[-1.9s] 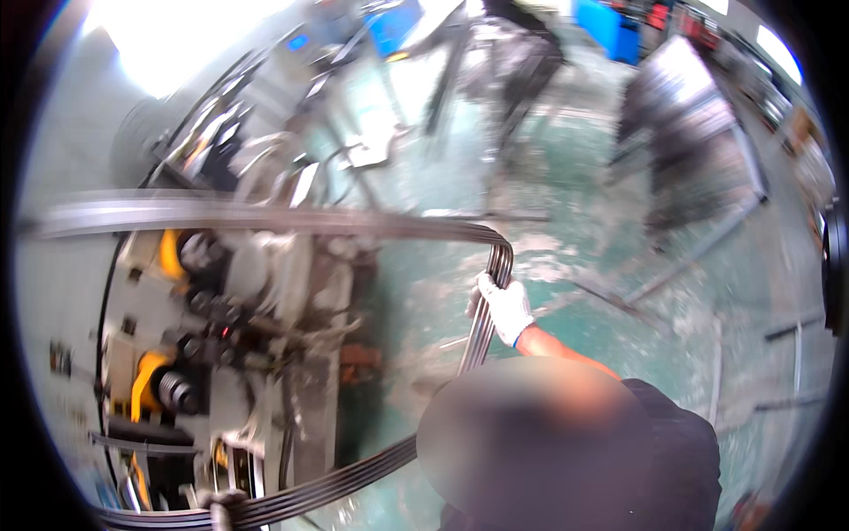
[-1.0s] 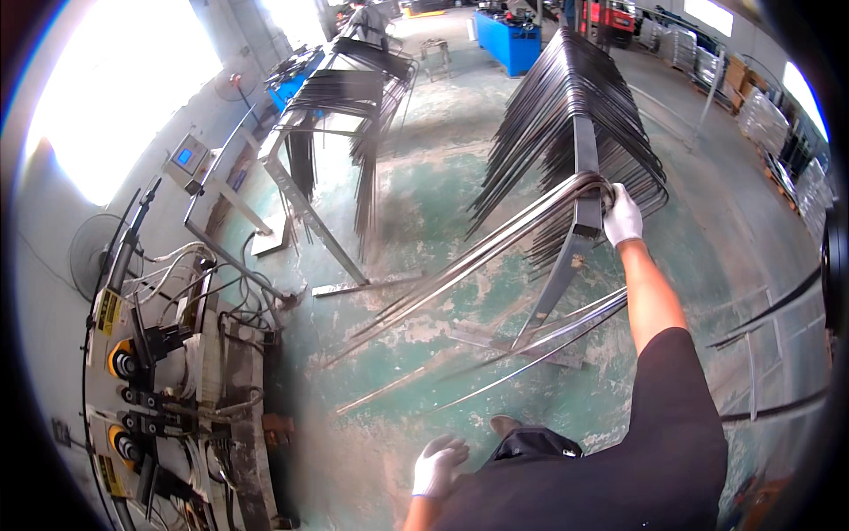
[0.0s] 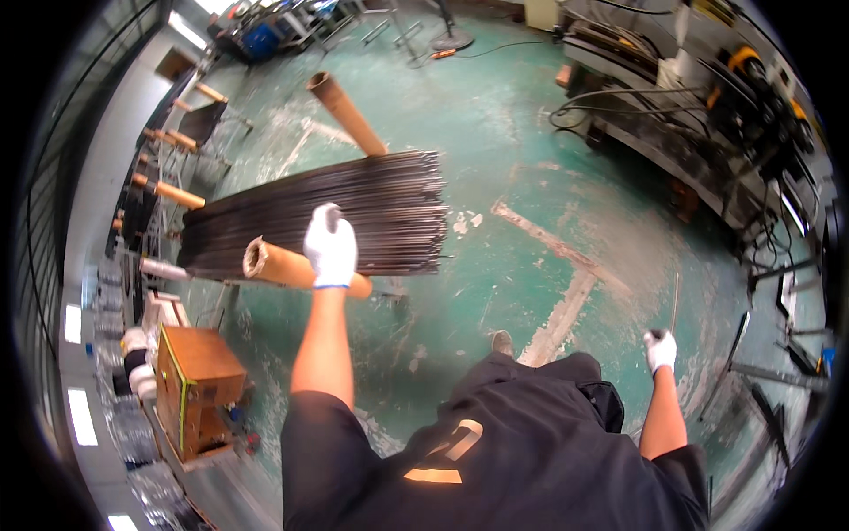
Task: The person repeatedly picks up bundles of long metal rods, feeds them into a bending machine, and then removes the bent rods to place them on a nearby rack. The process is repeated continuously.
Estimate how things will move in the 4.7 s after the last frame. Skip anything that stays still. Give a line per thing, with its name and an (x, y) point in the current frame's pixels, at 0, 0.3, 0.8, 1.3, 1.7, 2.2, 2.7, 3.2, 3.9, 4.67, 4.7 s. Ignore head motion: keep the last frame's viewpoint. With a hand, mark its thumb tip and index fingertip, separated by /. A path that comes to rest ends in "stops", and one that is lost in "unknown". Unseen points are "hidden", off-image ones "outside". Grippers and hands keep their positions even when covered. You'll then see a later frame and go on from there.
bundle of dark metal rods: hidden hidden hidden hidden (285, 218) (282, 215) (343, 209) (468, 174) (685, 95) (758, 114) (757, 114)
left hand: (338, 220)/(335, 209) (269, 239)/(260, 229) (272, 236)/(265, 230) (268, 241)/(265, 234) (271, 239)/(267, 233) (274, 229)/(268, 226) (356, 208)/(371, 204) (392, 147)/(398, 146) (570, 7)/(576, 6) (660, 35)/(667, 41) (662, 36)/(670, 42)
right hand: (648, 336)/(653, 332) (540, 236)/(546, 229) (409, 204)/(411, 179) (407, 213)/(411, 207) (391, 210)/(405, 203) (394, 198)/(419, 197) (674, 248)/(683, 240) (706, 255)/(706, 254) (756, 182)/(755, 182) (792, 156)/(788, 152) (792, 156)/(787, 152)

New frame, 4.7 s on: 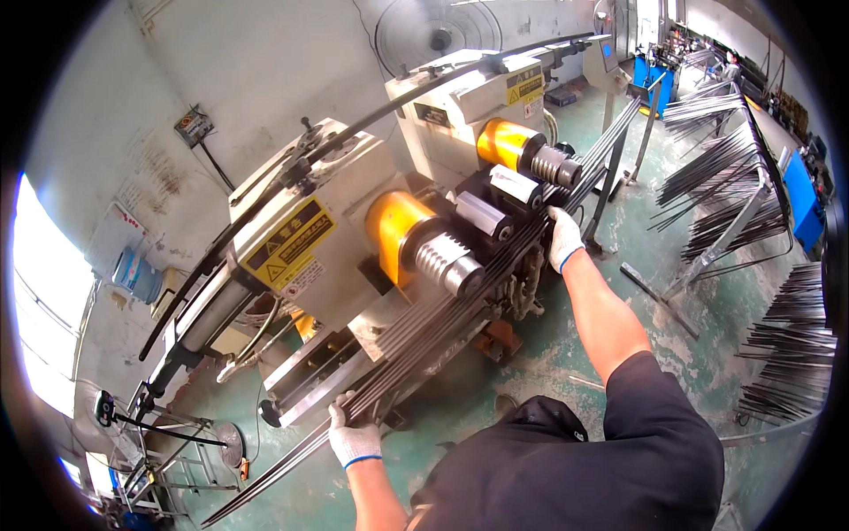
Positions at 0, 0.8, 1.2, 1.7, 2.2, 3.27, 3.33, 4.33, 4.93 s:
bundle of dark metal rods: (488, 281) (507, 268) (509, 271) (528, 263) (459, 250) (350, 336) (363, 334) (519, 247) (519, 247)
left hand: (327, 406)/(338, 398) (331, 384)/(342, 379) (303, 405)/(312, 396) (340, 378)/(352, 368) (258, 469)/(271, 445) (219, 479)/(215, 474) (219, 477)/(217, 472) (387, 461)/(376, 453) (386, 426)/(389, 422)
right hand: (549, 207)/(539, 210) (536, 220)/(531, 221) (538, 218)/(535, 220) (553, 217)/(546, 221) (581, 311)/(579, 317) (552, 375)/(557, 378) (554, 378)/(561, 381) (549, 340)/(560, 342) (570, 374)/(579, 375)

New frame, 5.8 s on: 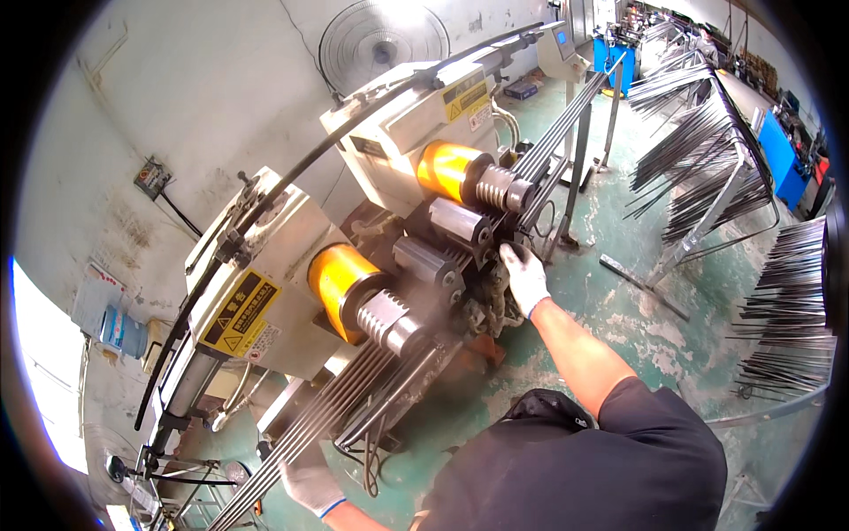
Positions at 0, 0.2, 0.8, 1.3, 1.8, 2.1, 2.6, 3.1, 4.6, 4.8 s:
bundle of dark metal rods: (464, 265) (460, 269) (458, 273) (457, 275) (458, 274) (457, 275) (458, 276) (456, 274) (470, 288) (545, 324)
left hand: (284, 464)/(291, 445) (252, 471)/(256, 450) (153, 354)/(143, 338) (235, 202)/(225, 190) (239, 207)/(228, 191) (241, 204)/(230, 188) (242, 202)/(230, 189) (230, 222)/(217, 206) (203, 260)/(189, 233) (267, 441)/(220, 381)
right hand: (500, 250)/(501, 248) (494, 222)/(488, 224) (470, 216)/(470, 214) (470, 220)/(471, 213) (473, 216)/(471, 213) (469, 221)/(469, 213) (471, 221)/(469, 214) (470, 220)/(469, 213) (477, 234)/(474, 232) (546, 271)/(541, 267)

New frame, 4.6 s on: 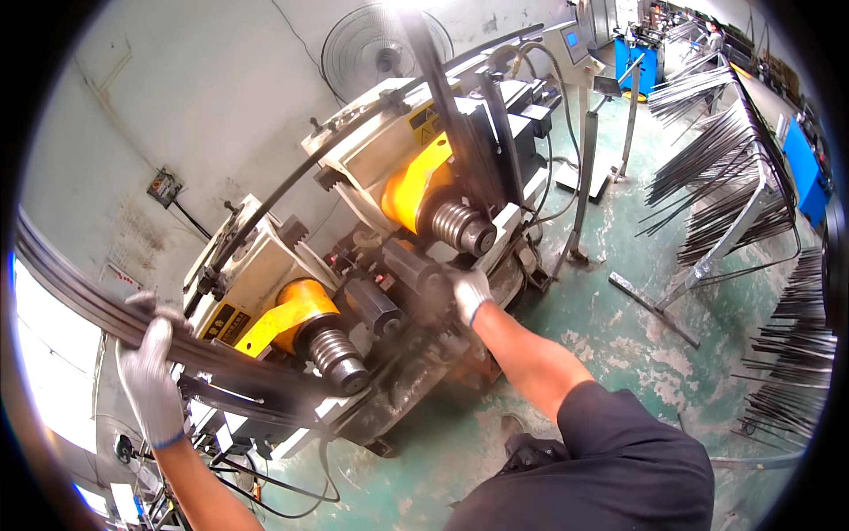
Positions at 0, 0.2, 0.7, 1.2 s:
bundle of dark metal rods: (418, 332) (491, 385) (733, 501) hidden
left hand: (159, 323)/(152, 299) (192, 454)/(168, 412) (512, 512)/(523, 501) (658, 510)/(658, 492)
right hand: (447, 266)/(447, 263) (513, 313)/(511, 307) (768, 462)/(761, 465) unknown

